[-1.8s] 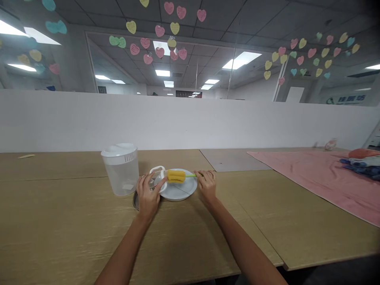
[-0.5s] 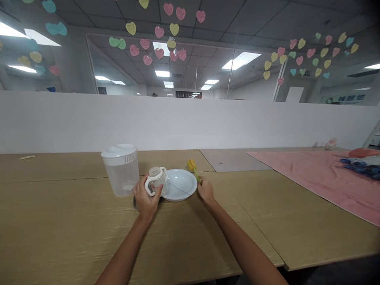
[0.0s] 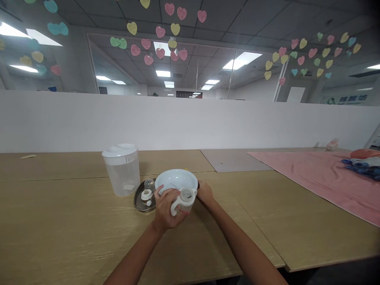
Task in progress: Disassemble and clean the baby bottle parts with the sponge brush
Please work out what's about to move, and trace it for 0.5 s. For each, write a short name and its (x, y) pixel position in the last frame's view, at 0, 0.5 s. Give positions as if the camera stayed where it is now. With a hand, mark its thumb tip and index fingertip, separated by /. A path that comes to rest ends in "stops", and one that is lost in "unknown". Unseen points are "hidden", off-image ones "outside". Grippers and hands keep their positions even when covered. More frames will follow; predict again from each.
baby bottle with white handles: (184, 201) (193, 212)
left hand: (186, 210)/(180, 194) (194, 222)/(191, 203)

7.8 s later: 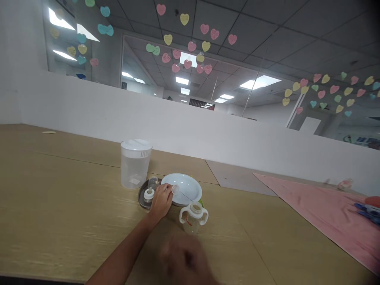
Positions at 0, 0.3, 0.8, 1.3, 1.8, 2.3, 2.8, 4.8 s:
thin wire cleaning brush: (185, 195) (185, 195) (181, 187) (199, 162) (182, 180) (182, 179) (180, 181) hidden

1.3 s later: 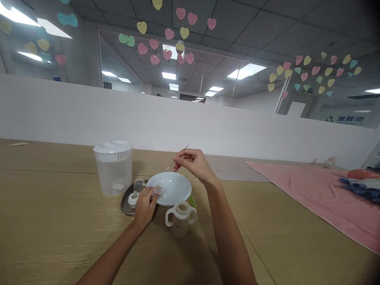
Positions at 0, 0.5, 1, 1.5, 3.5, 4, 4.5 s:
thin wire cleaning brush: (178, 158) (163, 180) (163, 178) (160, 182) hidden hidden hidden
right hand: (173, 160)/(173, 162) (154, 164)/(165, 180) (156, 163)/(166, 179) (152, 166)/(163, 181) (149, 176)/(156, 192) (149, 180)/(156, 194) (152, 188)/(157, 195)

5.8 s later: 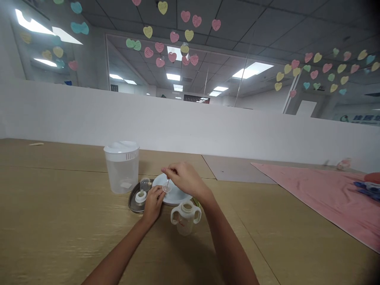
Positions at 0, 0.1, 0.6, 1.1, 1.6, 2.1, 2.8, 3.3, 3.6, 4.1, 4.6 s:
thin wire cleaning brush: (168, 183) (169, 183) (167, 183) (166, 183) (164, 184) (164, 179) (182, 180) (177, 184) (174, 187) (168, 193) (168, 193)
left hand: (166, 191)/(169, 193) (166, 191)/(169, 193) (166, 191)/(168, 195) (166, 191)/(170, 193) (166, 190)/(170, 193) (166, 190)/(171, 193) (167, 191)/(170, 190) (167, 190)/(170, 189) (167, 191)/(169, 191) (145, 184)/(148, 181) (143, 193)/(145, 182)
right hand: (164, 169)/(172, 183) (163, 172)/(169, 185) (158, 177)/(169, 188) (161, 175)/(174, 185) (164, 170)/(178, 180) (166, 165)/(182, 174) (189, 173)/(191, 179) (176, 193)/(173, 186) (165, 189)/(165, 190) (179, 188)/(178, 191) (173, 199)/(171, 201)

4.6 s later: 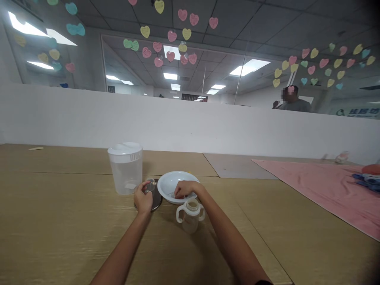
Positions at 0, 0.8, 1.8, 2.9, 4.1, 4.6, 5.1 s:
clear silicone bottle nipple: hidden (184, 182) (172, 180) (174, 182) (171, 185) (168, 186) (169, 182)
white bottle collar ring: (146, 191) hidden (168, 185) (167, 184) (167, 189) (165, 189) (167, 185)
right hand: (178, 198)/(176, 200) (187, 190)/(183, 191) (172, 190)/(165, 183) (173, 186)/(171, 183) (169, 189)/(169, 186) (168, 189)/(168, 187) (170, 184)/(167, 182)

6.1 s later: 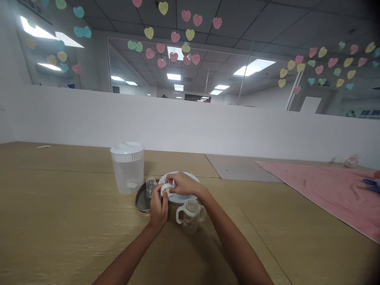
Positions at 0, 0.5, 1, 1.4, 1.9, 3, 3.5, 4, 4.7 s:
clear silicone bottle nipple: (169, 187) (169, 187) (168, 187) (169, 188) (168, 187) (167, 187) (163, 185) (161, 182) (165, 186)
left hand: (165, 192)/(163, 186) (166, 193)/(163, 186) (166, 193)/(162, 187) (168, 193)/(163, 187) (166, 193)/(162, 187) (165, 194)/(162, 189) (161, 191)/(159, 186) (160, 191)/(154, 180) (161, 192)/(161, 183)
right hand: (170, 191)/(166, 186) (169, 191)/(165, 186) (170, 191)/(164, 187) (171, 190)/(165, 187) (170, 190)/(163, 187) (170, 190)/(165, 190) (162, 192)/(160, 188) (166, 186)/(164, 183) (167, 189)/(172, 188)

